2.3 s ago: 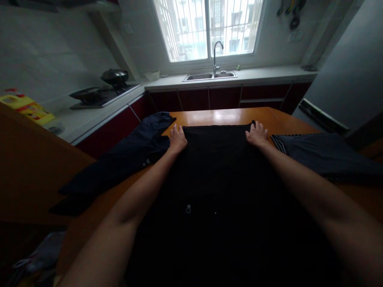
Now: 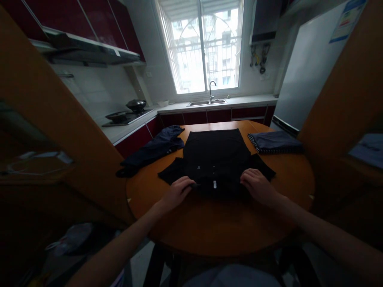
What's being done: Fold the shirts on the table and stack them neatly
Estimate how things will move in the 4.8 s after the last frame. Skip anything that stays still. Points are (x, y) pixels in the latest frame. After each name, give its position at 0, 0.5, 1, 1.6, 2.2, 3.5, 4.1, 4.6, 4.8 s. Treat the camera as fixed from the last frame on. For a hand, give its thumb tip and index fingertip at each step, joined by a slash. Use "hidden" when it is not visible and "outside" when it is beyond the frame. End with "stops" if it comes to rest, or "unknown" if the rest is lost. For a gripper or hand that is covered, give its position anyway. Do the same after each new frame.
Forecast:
black polo shirt: (216, 163) (219, 172) (218, 170) (219, 171) (222, 177) stops
left hand: (191, 188)/(198, 187) (172, 176)/(172, 173) (167, 174)/(166, 172) (176, 202)/(183, 193) (181, 189)/(183, 190) (199, 168)/(188, 163) (212, 161)/(207, 155) (216, 163)/(217, 156) (202, 157)/(199, 152)
right hand: (242, 182)/(241, 187) (268, 169)/(266, 168) (271, 163)/(272, 163) (261, 194)/(257, 190) (258, 194)/(258, 198) (223, 169)/(230, 161) (246, 159)/(256, 154) (215, 162)/(215, 155) (226, 156)/(228, 150)

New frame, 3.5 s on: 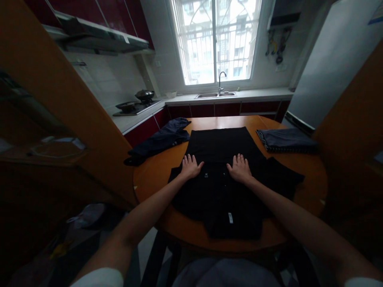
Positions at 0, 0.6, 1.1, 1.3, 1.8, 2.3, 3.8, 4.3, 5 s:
black polo shirt: (225, 171) (225, 171) (225, 172) (224, 173) (225, 177) (226, 183) (224, 183) (225, 180) (224, 168)
left hand: (203, 162)/(193, 156) (217, 156)/(212, 150) (221, 158)/(223, 151) (207, 151)/(204, 146) (215, 141)/(212, 138) (204, 134)/(202, 131) (199, 127)/(195, 125) (206, 132)/(203, 129) (208, 150)/(206, 144)
right hand: (228, 165)/(235, 157) (253, 156)/(263, 152) (220, 157)/(220, 150) (232, 152)/(235, 146) (222, 143)/(224, 138) (238, 135)/(242, 131) (243, 124)/(247, 123) (236, 132)/(240, 129) (234, 151)/(236, 146)

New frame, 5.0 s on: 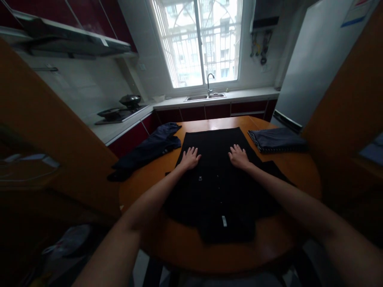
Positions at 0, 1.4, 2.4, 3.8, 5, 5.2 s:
left hand: (202, 156)/(199, 150) (210, 244)/(217, 211) (165, 171)/(168, 170) (170, 173)/(167, 173) (180, 166)/(180, 167) (181, 168)/(179, 170)
right hand: (228, 155)/(230, 150) (249, 234)/(236, 216) (192, 187)/(187, 177) (193, 184)/(189, 186) (198, 174)/(193, 174) (200, 172)/(196, 171)

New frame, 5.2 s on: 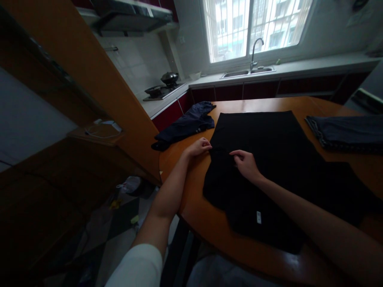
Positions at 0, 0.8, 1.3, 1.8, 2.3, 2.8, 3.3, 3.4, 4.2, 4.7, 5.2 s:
left hand: (212, 147)/(210, 149) (214, 147)/(210, 149) (214, 147)/(210, 149) (210, 148)/(210, 149) (210, 145)/(210, 145) (214, 147)/(211, 147) (229, 151)/(232, 142) (230, 151)/(231, 142) (229, 149)/(230, 143) (209, 135)/(209, 131) (211, 142)/(213, 136)
right hand: (234, 156)/(229, 154) (233, 164)/(226, 157) (218, 193)/(210, 193) (217, 206)/(210, 205) (224, 177)/(214, 179) (225, 176)/(216, 179) (225, 176)/(216, 179) (224, 176)/(215, 178) (207, 231)/(203, 196) (213, 179)/(206, 171) (223, 171)/(225, 158)

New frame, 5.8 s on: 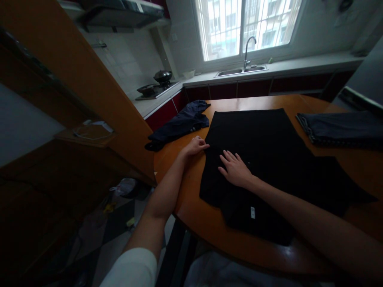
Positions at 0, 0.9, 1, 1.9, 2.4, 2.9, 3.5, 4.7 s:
black polo shirt: (253, 159) (253, 161) (252, 161) (248, 166) (249, 165) (251, 160) stops
left hand: (209, 145)/(205, 148) (219, 136)/(218, 131) (222, 134)/(218, 129) (227, 117)/(219, 114) (227, 113)/(224, 109) (212, 145)/(207, 147) (210, 147)/(210, 147) (220, 147)/(222, 138)

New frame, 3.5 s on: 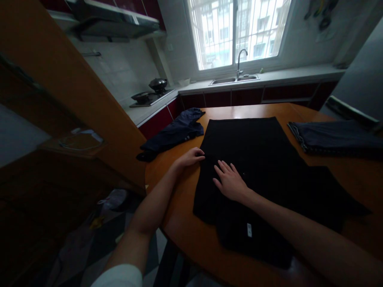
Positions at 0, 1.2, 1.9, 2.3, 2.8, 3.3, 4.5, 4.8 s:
left hand: (205, 157)/(204, 157) (215, 157)/(217, 148) (200, 143)/(203, 142) (197, 145)/(200, 142) (201, 149)/(202, 145) (206, 152)/(207, 147) (206, 152)/(204, 150) (207, 155)/(204, 154)

